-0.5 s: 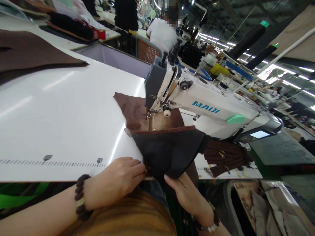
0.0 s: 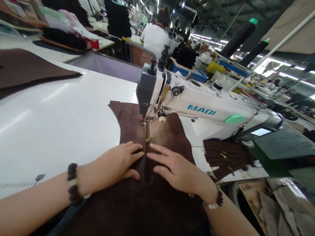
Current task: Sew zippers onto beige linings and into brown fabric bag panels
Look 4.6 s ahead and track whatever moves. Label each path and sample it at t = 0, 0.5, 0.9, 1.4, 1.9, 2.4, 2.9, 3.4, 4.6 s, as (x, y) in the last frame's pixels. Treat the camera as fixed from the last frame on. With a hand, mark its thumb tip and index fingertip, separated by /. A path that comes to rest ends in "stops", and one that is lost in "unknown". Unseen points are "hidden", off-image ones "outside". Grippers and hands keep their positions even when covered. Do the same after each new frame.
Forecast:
brown fabric panel with zipper: (148, 167) (149, 158) (148, 154) (146, 153) (145, 149) (145, 149) (145, 148) (146, 144) (146, 136)
left hand: (142, 172)/(146, 154) (143, 176)/(146, 158) (141, 173)/(145, 159) (140, 157)/(145, 145) (141, 150)/(143, 140) (140, 162)/(144, 151) (139, 162)/(143, 151) (139, 157)/(144, 149) (140, 144)/(146, 139)
right hand: (154, 167)/(145, 155) (154, 150)/(146, 141) (150, 149)/(146, 138) (148, 135)/(147, 126) (148, 135)/(148, 126) (149, 146)/(146, 134) (148, 146)/(146, 135) (149, 142)/(146, 132) (150, 132)/(147, 127)

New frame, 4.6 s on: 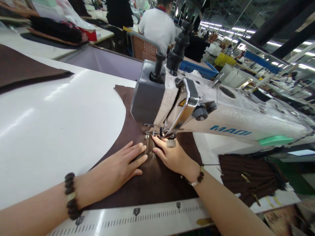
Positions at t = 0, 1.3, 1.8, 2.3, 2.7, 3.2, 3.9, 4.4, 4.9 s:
brown fabric panel with zipper: (150, 154) (149, 145) (149, 145) (153, 149) (151, 163) (151, 167) (153, 167) (153, 166) (151, 165)
left hand: (142, 169)/(149, 158) (145, 150)/(148, 146) (145, 149)/(149, 145) (139, 144)/(144, 140) (143, 153)/(144, 148) (146, 162)/(144, 144) (145, 164)/(145, 142) (145, 159)/(144, 142) (146, 157)/(144, 138)
right hand: (155, 149)/(150, 141) (158, 139)/(154, 139) unknown

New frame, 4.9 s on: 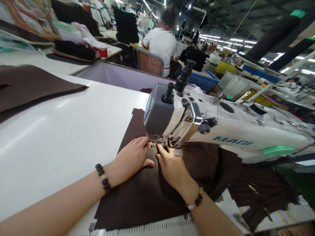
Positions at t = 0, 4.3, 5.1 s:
beige lining piece: hidden (192, 178) (177, 179)
left hand: (153, 165)/(151, 146) (150, 218)/(164, 208) (153, 198)/(153, 194)
right hand: (158, 155)/(155, 145) (172, 202)/(170, 202) (186, 218)/(181, 215)

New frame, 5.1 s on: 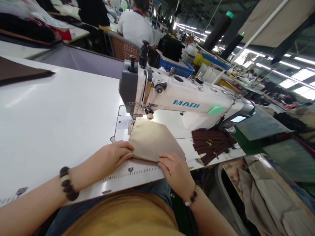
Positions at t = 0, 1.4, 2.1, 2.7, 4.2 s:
beige lining piece: (153, 141) (152, 153) (144, 148) (146, 145) (145, 145)
left hand: (133, 152)/(134, 154) (136, 137)/(135, 133) (130, 178)/(136, 167) (123, 181)/(136, 167) (119, 188)/(135, 187)
right hand: (160, 164)/(157, 164) (138, 149)/(134, 137) (143, 135)/(140, 125) (163, 142)/(167, 124) (133, 151)/(128, 141)

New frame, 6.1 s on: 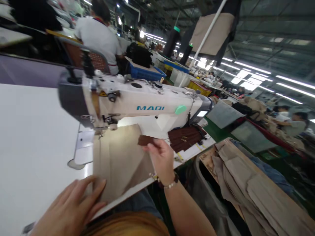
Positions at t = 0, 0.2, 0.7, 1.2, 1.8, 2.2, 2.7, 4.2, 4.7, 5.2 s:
beige lining piece: (121, 161) (124, 156) (121, 161) (119, 162) (122, 176) (125, 176) (123, 173) (126, 165) (125, 168) (124, 166)
brown zipper with gold pull: (148, 141) (96, 163) (97, 165) (99, 166) (103, 186) (105, 188) (101, 187) (106, 173) (105, 174) (102, 175)
left hand: (99, 198)/(104, 183) (102, 202)/(96, 199) (102, 200)/(96, 209) (97, 202)/(94, 213) (84, 230)/(104, 229) unknown
right hand: (150, 147)/(145, 145) (98, 192)/(92, 193) (104, 162)/(90, 165) (99, 158)/(100, 158) (108, 167)/(99, 159) (104, 172)/(96, 159) (102, 173)/(93, 159) (106, 157)/(99, 146) (107, 158)/(100, 147) (104, 159)/(99, 147)

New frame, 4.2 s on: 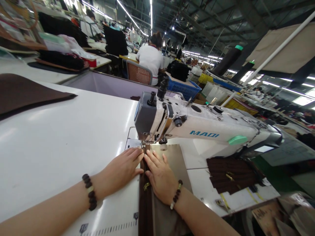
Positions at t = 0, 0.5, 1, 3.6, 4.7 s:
beige lining piece: (165, 187) (166, 193) (167, 192) (169, 169) (169, 173)
brown zipper with gold pull: (146, 189) (148, 192) (147, 194) (149, 179) (149, 182)
left hand: (141, 170)/(145, 156) (139, 233)/(150, 227) outside (36, 194)/(61, 183) outside

